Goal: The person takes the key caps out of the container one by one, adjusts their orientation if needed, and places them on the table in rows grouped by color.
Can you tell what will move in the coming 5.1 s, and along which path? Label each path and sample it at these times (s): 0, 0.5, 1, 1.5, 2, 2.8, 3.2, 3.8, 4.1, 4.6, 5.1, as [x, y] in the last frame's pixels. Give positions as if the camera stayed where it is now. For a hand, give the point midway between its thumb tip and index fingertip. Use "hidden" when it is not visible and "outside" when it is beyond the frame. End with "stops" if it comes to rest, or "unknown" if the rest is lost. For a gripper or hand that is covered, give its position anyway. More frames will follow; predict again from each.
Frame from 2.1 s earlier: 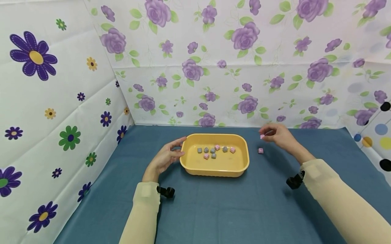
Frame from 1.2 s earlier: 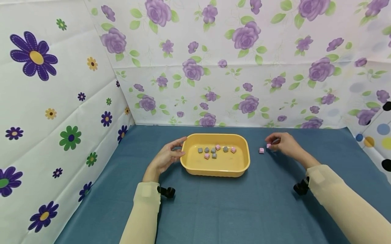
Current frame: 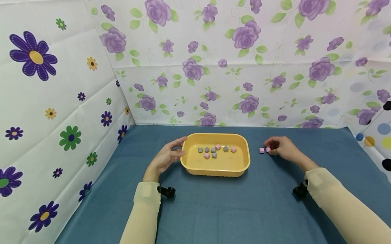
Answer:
right hand: [262, 148] [262, 146] [259, 136] [255, 134] [251, 133] [242, 131] [238, 131] [233, 132] [232, 133] [230, 134] [227, 137]

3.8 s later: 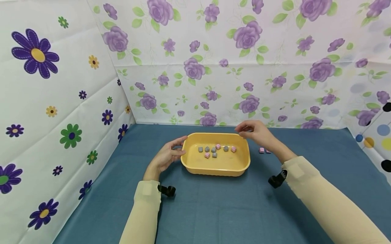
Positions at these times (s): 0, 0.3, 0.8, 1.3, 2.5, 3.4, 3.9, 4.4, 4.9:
pink key cap: [233, 149] [233, 149] [233, 149] [233, 149] [233, 150] [229, 154] [226, 156] stops
right hand: [234, 132] [233, 132] [230, 133] [228, 136] [221, 143] [218, 146] [218, 147] [220, 154] [219, 155]

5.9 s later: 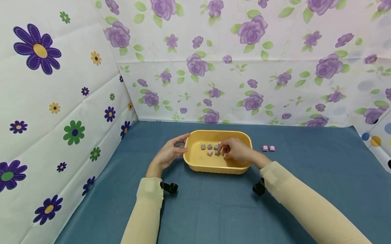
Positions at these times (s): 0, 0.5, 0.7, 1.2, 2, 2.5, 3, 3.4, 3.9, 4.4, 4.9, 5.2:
pink key cap: [225, 155] [225, 152] [225, 150] [228, 146] [232, 140] [237, 138] [242, 137] [245, 135] [255, 134] [264, 133] [273, 135] [278, 137]
right hand: [219, 153] [219, 150] [220, 147] [221, 145] [225, 139] [231, 137] [235, 136] [238, 134] [247, 132] [255, 132] [265, 132] [269, 134]

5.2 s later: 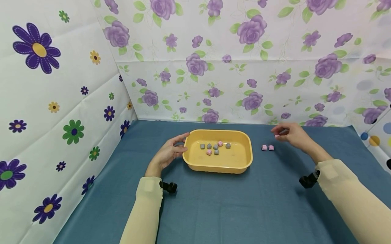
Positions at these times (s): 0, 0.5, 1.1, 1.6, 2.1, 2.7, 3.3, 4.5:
pink key cap: [277, 136] [278, 141] [279, 145] stops
right hand: [268, 134] [270, 137] [271, 142] [270, 144] [270, 145] [269, 135] [266, 133] [251, 130]

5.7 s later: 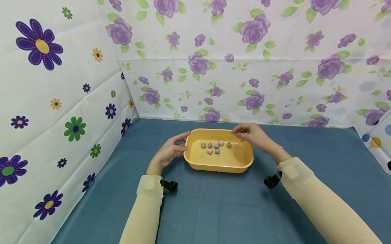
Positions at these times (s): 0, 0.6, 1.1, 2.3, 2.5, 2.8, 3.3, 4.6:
right hand: [230, 133] [223, 136] [220, 137] [206, 144] [205, 145] [203, 147] [201, 152] [205, 148]

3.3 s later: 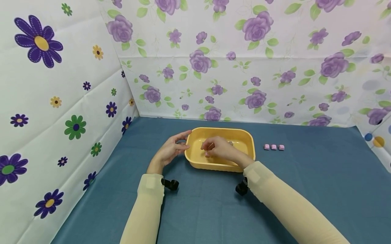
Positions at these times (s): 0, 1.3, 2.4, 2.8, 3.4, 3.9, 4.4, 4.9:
pink key cap: [206, 154] [213, 148] [228, 141] [233, 138] [242, 135] [251, 133] [261, 133] [274, 133]
right hand: [202, 151] [206, 148] [221, 140] [226, 137] [235, 133] [243, 132] [253, 131] [265, 131]

